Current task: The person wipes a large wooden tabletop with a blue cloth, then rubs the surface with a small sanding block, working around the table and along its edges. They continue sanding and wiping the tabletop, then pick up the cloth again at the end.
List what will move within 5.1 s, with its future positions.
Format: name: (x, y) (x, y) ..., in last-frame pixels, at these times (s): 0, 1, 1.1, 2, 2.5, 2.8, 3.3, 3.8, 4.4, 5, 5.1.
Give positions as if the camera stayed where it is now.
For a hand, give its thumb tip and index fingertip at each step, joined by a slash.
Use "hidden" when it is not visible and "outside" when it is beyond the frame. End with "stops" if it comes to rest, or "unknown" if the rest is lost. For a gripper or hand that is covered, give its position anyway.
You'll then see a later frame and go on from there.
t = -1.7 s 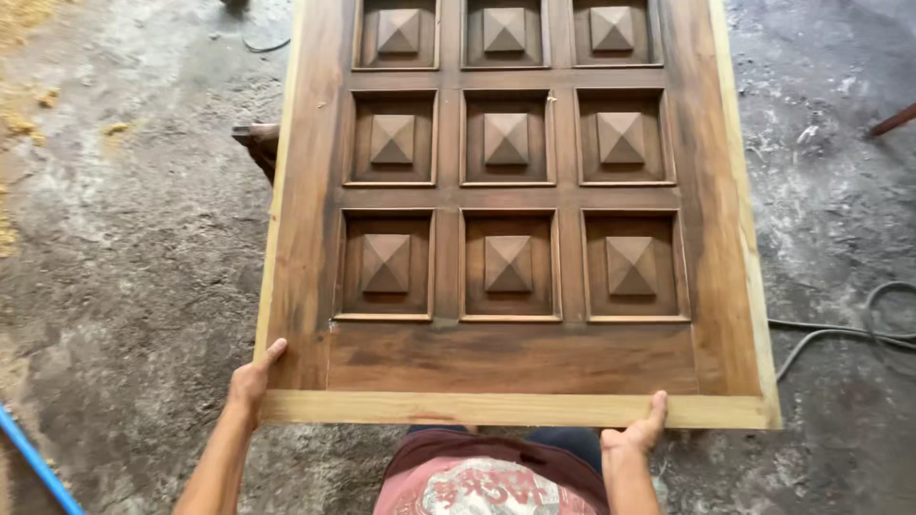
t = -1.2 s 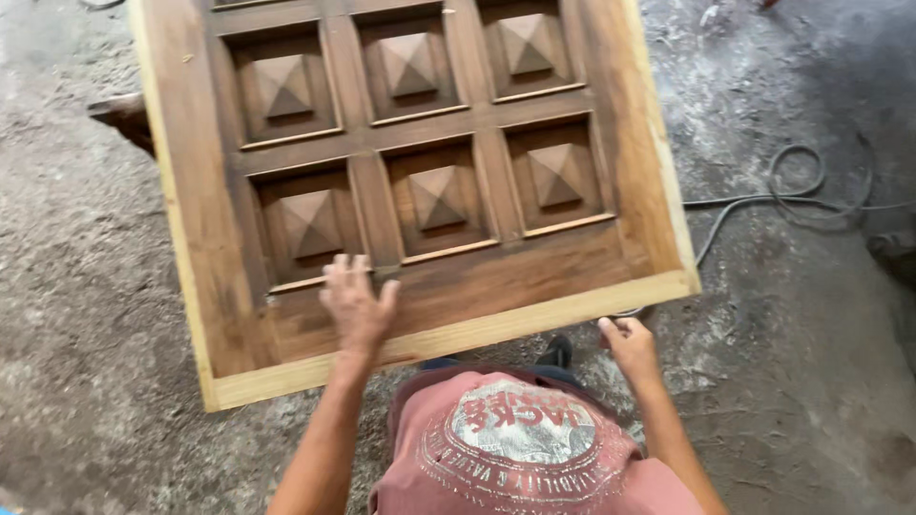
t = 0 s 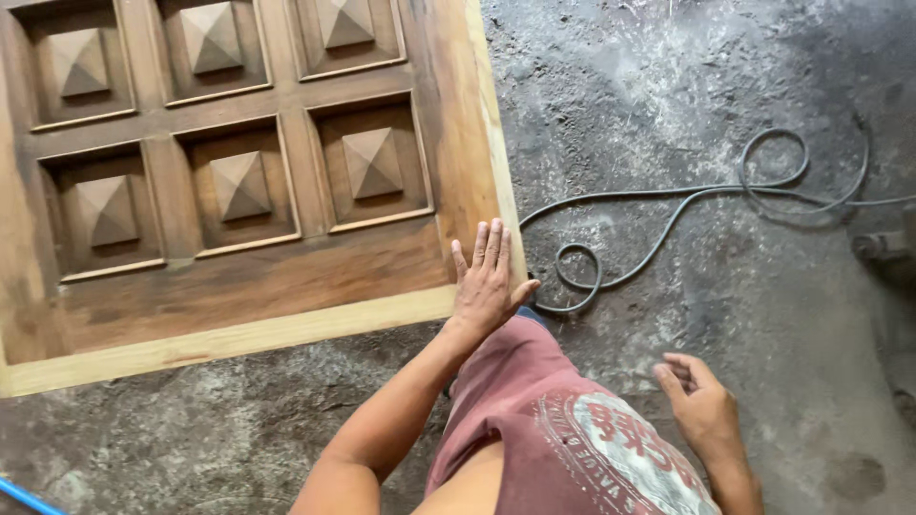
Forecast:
left hand: (537, 284)/(501, 230) (529, 246)/(475, 220) (517, 256)/(463, 241) (529, 206)/(472, 207) (476, 14)/outside outside outside outside outside outside outside
right hand: (659, 371)/(668, 356) (600, 198)/(621, 195) (593, 181)/(620, 179) (723, 102)/(723, 98) outside outside outside outside outside outside outside

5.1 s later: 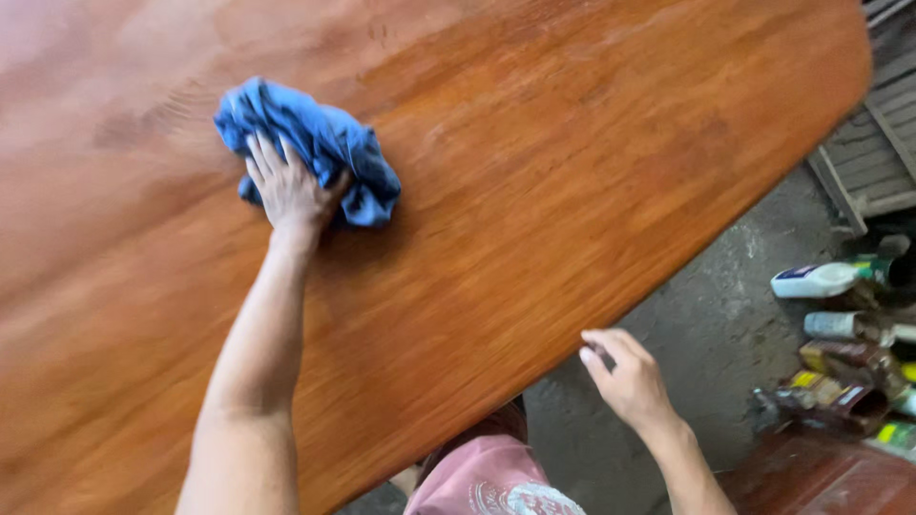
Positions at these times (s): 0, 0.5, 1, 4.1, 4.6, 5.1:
blue cloth: (309, 149) (559, 10) (409, 35) hidden (657, 109) outside
left hand: (352, 173)/(277, 139) (583, 52)/outside (392, 74)/(390, 58) (505, 114)/(468, 98) (496, 123)/(462, 106) (503, 122)/(463, 105)
right hand: (589, 351)/(592, 333) (658, 151)/(676, 126) (648, 164)/(661, 137) unknown

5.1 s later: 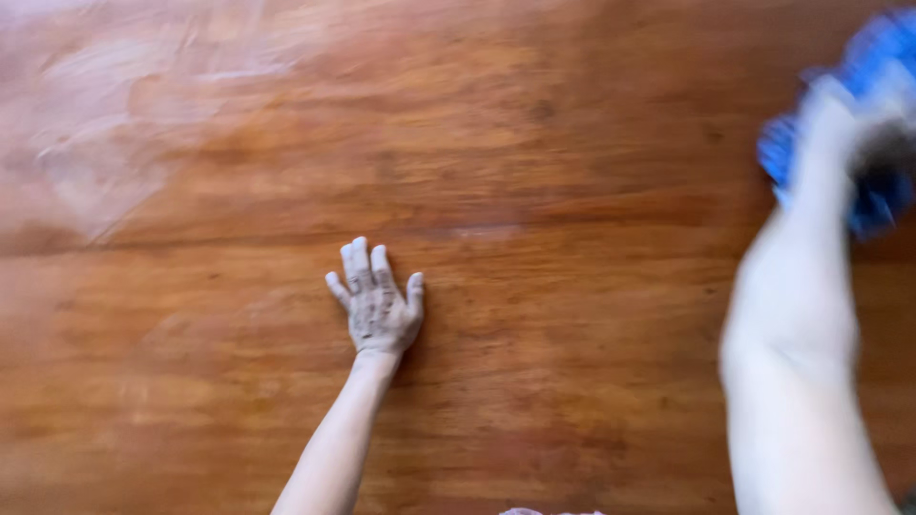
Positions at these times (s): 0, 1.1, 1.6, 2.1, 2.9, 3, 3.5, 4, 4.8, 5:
blue cloth: (852, 126) (717, 334) outside (501, 275) (370, 94) (198, 42) (51, 177) (48, 177) (235, 192) (228, 194)
left hand: (418, 277)/(377, 246) (452, 429)/(439, 382) outside (134, 470)/(104, 457) (86, 253)/(40, 235) (87, 256)/(43, 238) (88, 252)/(45, 235) (96, 250)/(52, 233) (103, 249)/(64, 233) (103, 249)/(64, 233)
right hand: (804, 74)/(866, 25) (669, 275)/(698, 245) outside (462, 219)/(476, 188) (342, 70)/(351, 31) (174, 50)/(168, 5) (62, 195)/(28, 158) (68, 200)/(36, 163) (240, 203)/(231, 167) (233, 203)/(224, 165)

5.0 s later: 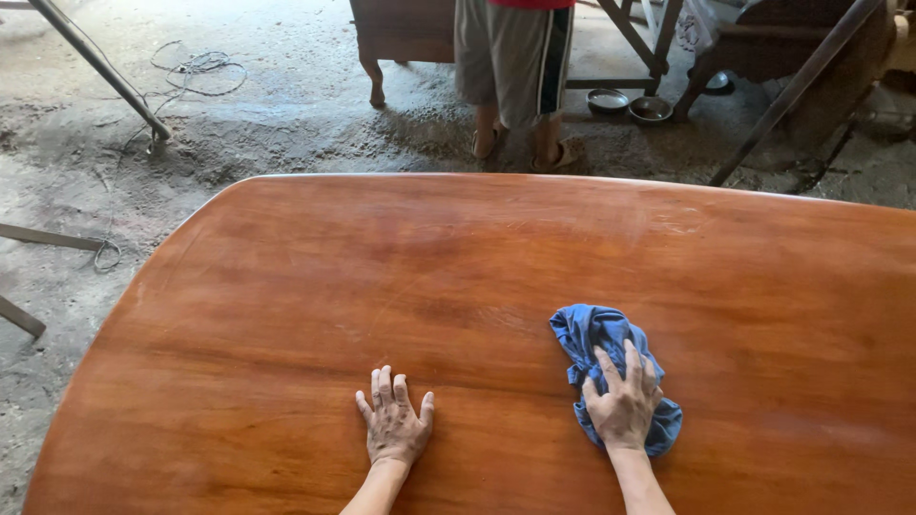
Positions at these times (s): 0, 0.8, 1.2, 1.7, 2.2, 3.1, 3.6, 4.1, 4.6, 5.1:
blue cloth: (613, 372) (691, 292) (387, 243) (515, 244) (645, 245) outside outside stops
left hand: (428, 398)/(399, 377) (427, 409)/(397, 384) (421, 411)/(395, 384) (417, 415)/(393, 389) (419, 412)/(393, 387) (435, 402)/(413, 379) outside outside outside outside
right hand: (587, 379)/(597, 349) (681, 263)/(696, 245) (368, 262)/(361, 237) unknown

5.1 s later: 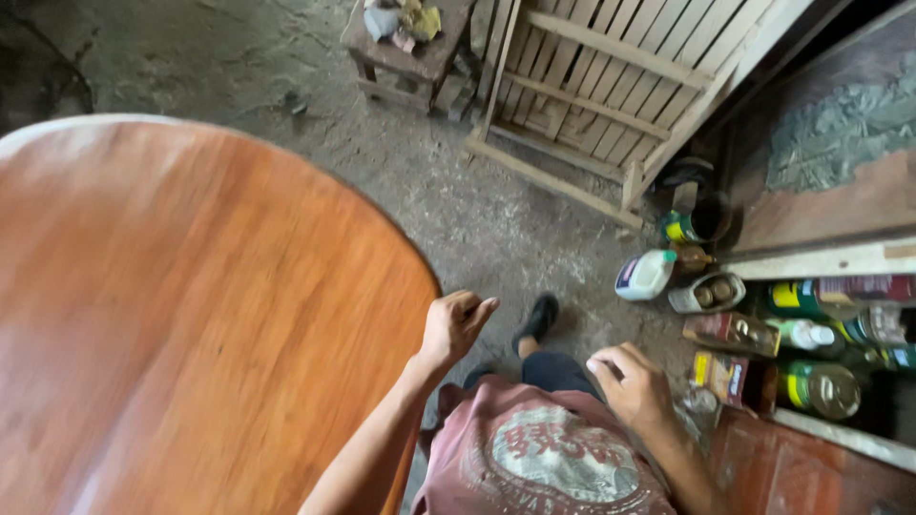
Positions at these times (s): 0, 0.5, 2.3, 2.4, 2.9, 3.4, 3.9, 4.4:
gray sandpaper piece: (292, 103) (292, 103) (284, 120) (254, 111) (3, 94) outside outside outside
left hand: (492, 304)/(476, 313) (418, 229)/(417, 227) (187, 163)/(151, 164) (184, 169)/(147, 174) (154, 156)/(113, 175) outside outside outside
right hand: (594, 361)/(599, 357) (559, 191)/(560, 187) (285, 124)/(280, 116) (259, 114)/(257, 112) (10, 92)/(14, 93) outside outside outside

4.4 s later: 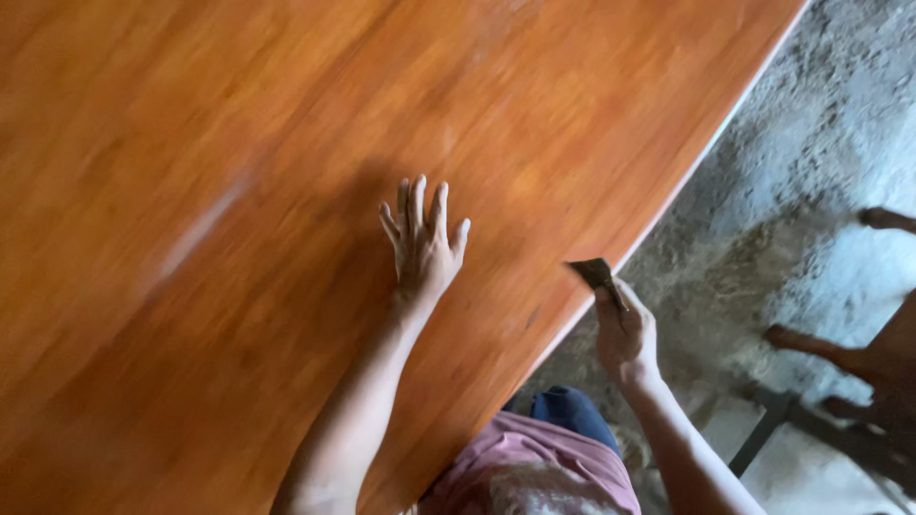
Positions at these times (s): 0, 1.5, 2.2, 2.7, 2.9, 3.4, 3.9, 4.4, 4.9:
gray sandpaper piece: (595, 276) outside outside outside outside outside outside outside outside
left hand: (466, 220)/(441, 185) (529, 108)/(487, 126) (699, 3)/(665, 3) (695, 22)/(651, 34) (694, 12)/(649, 25) (651, 31)/(633, 86) outside outside outside
right hand: (599, 288)/(587, 268) outside outside outside outside outside outside outside outside

